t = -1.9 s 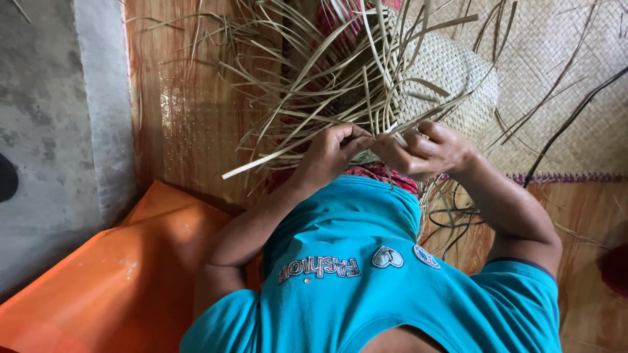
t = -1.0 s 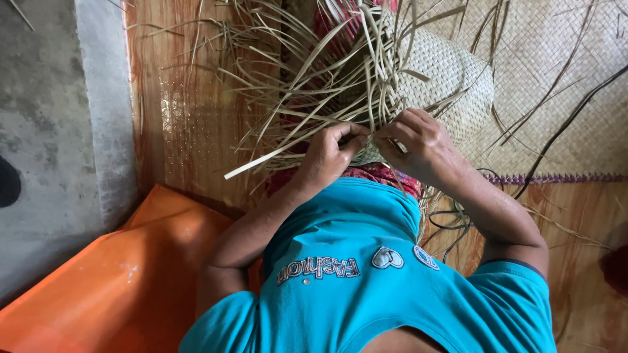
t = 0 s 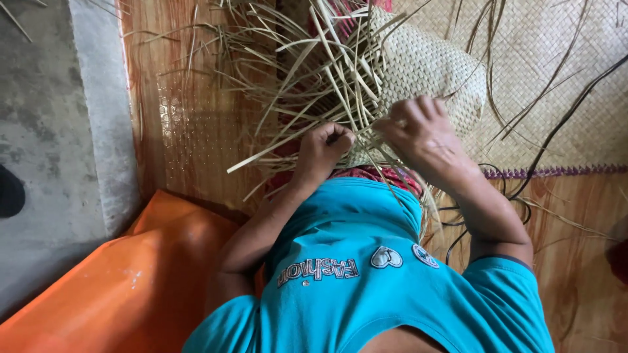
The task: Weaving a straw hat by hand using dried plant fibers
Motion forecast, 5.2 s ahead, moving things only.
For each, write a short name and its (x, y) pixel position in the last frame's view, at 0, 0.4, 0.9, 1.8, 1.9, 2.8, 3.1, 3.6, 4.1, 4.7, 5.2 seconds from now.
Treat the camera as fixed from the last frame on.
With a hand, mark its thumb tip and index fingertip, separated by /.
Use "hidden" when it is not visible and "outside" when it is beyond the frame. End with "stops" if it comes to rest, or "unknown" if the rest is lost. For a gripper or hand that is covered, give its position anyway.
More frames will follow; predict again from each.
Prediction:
left hand: (348, 137)/(352, 140) (351, 140)/(356, 144) (351, 144)/(355, 141) (357, 140)/(360, 136) (355, 137)/(359, 131) (356, 133)/(359, 145) (359, 136)/(362, 145) (359, 139)/(360, 133) (364, 140)/(364, 142) (374, 145)/(364, 147) (369, 136)/(360, 154)
right hand: (386, 133)/(381, 126) (358, 152)/(364, 148) (366, 134)/(369, 129) (366, 125)/(365, 126) (363, 123)/(361, 126) (373, 149)/(366, 148) (380, 140)/(374, 141) (371, 138)/(367, 137) (379, 137)/(377, 135) (376, 148)/(374, 147) (375, 156)/(374, 155)

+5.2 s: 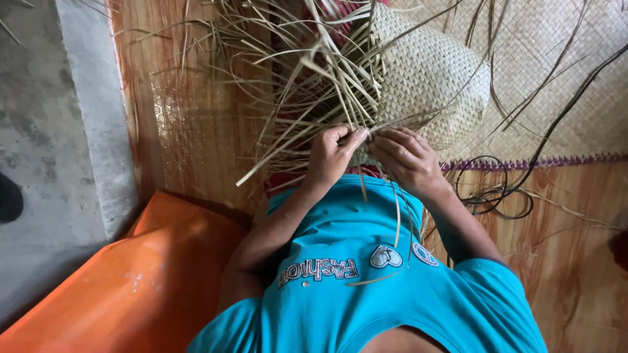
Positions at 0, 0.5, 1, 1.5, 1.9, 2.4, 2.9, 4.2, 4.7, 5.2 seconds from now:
left hand: (369, 131)/(360, 150) (368, 133)/(359, 158) (370, 138)/(369, 138) (370, 132)/(353, 150) (362, 132)/(359, 138) (364, 129)/(354, 151) (377, 141)/(366, 135) (360, 129)/(355, 145) (376, 122)/(361, 153) (366, 116)/(358, 140)
right hand: (376, 153)/(375, 152) (382, 131)/(379, 130) (381, 124)/(382, 124) (383, 150)/(384, 156) (381, 157)/(378, 154) (371, 146)/(374, 142) (372, 147)/(373, 121) (375, 135)/(374, 124) (407, 162)/(423, 126) (351, 161)/(364, 127)

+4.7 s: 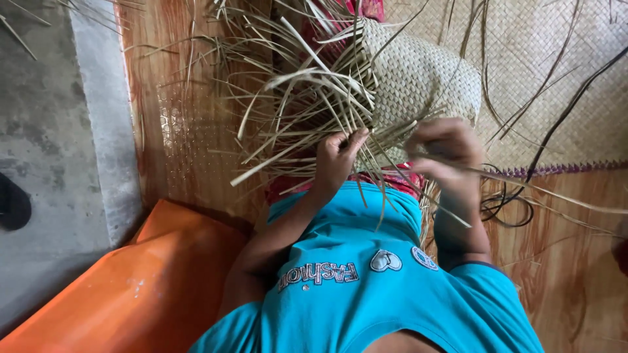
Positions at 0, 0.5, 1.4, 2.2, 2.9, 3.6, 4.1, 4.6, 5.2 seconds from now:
left hand: (374, 128)/(360, 158) (365, 122)/(358, 146) (344, 138)/(343, 139) (350, 145)/(354, 153) (358, 141)/(361, 148) (360, 141)/(365, 141) (359, 143)/(364, 139) (358, 143)/(362, 143) (347, 142)/(350, 145)
right hand: (405, 166)/(420, 131) (351, 166)/(363, 132) (361, 158)/(357, 147) (377, 153)/(377, 150) (376, 158)/(378, 153) (377, 138)/(371, 138) (374, 141)/(375, 141) (371, 143)/(374, 140) (417, 115)/(415, 112)

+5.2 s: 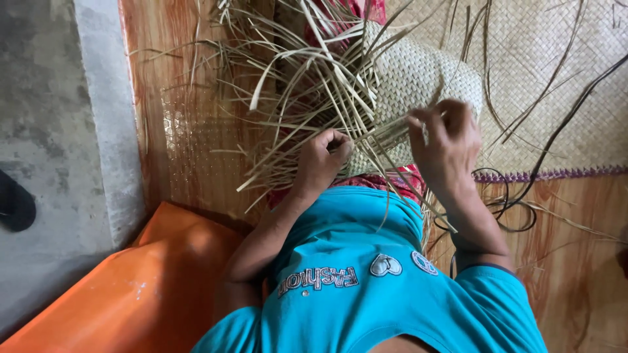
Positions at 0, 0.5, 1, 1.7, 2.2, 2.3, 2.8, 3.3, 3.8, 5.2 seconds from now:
left hand: (347, 143)/(350, 145) (348, 141)/(351, 132) (355, 146)/(360, 142) (359, 140)/(359, 144) (356, 141)/(357, 145) (357, 144)/(357, 144) (360, 145)/(356, 152) (360, 142)/(354, 157) (374, 148)/(371, 149) (362, 128)/(353, 141)
right hand: (416, 114)/(414, 112) (357, 141)/(360, 139) (368, 135)/(365, 134) (369, 158)/(366, 156) (365, 133)/(367, 130) (371, 139)/(368, 136) (377, 158)/(371, 154) (377, 154)/(372, 151) (381, 167)/(378, 162) (438, 149)/(444, 148)

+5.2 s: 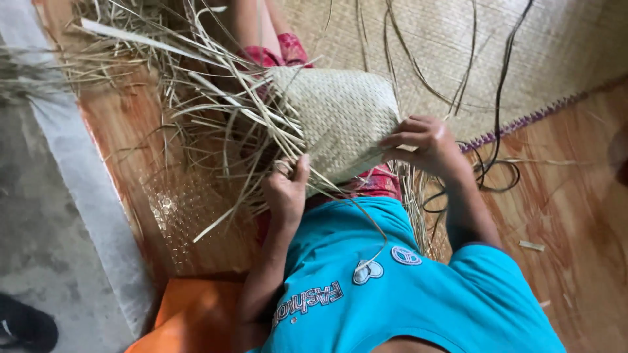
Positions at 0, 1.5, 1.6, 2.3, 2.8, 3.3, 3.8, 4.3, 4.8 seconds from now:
partly woven straw hat: (326, 124) (338, 112) (338, 111) (339, 96) (308, 114) (311, 108) (309, 119) (301, 110) (312, 107)
left hand: (308, 157)/(305, 171) (305, 155)/(307, 157) (304, 167)/(297, 162) (345, 156)/(346, 144) (340, 151)/(339, 150) (344, 148)/(341, 147) (353, 161)/(357, 155) (357, 159)/(361, 153) (362, 159)/(368, 155)
right hand: (379, 150)/(383, 147) (382, 220)/(374, 219) (425, 227)/(412, 221) (362, 139)/(360, 135) (373, 125)/(380, 124) (440, 81)/(442, 84) (387, 134)/(397, 136) (377, 133)/(379, 135) (418, 116)/(422, 118)

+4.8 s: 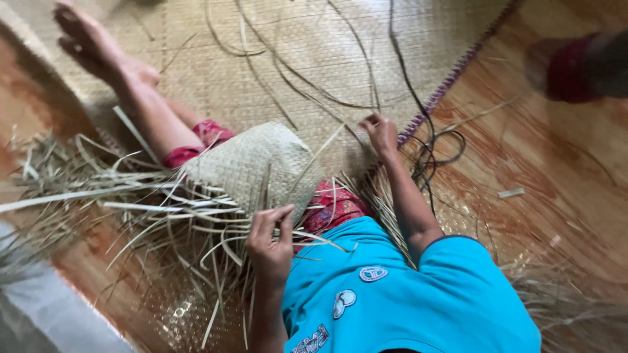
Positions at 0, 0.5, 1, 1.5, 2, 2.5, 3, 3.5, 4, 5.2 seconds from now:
single dried fiber strip: (373, 75) (377, 71) (368, 72) (325, 128) (251, 224) outside outside outside outside outside
left hand: (293, 212)/(295, 207) (298, 212)/(297, 203) (273, 243)/(260, 235) (124, 344)/(110, 345) (73, 284)/(75, 272) (22, 218)/(22, 200) outside (83, 270)/(75, 272) (47, 310)/(47, 306) outside
right hand: (360, 122)/(365, 121) (376, 116)/(378, 122) (381, 105)/(382, 100) (416, 87)/(411, 86) (334, 98)/(339, 84) (227, 207)/(217, 207) (84, 297)/(83, 296) (33, 310)/(33, 304) (94, 298)/(99, 288) (101, 303)/(105, 295)

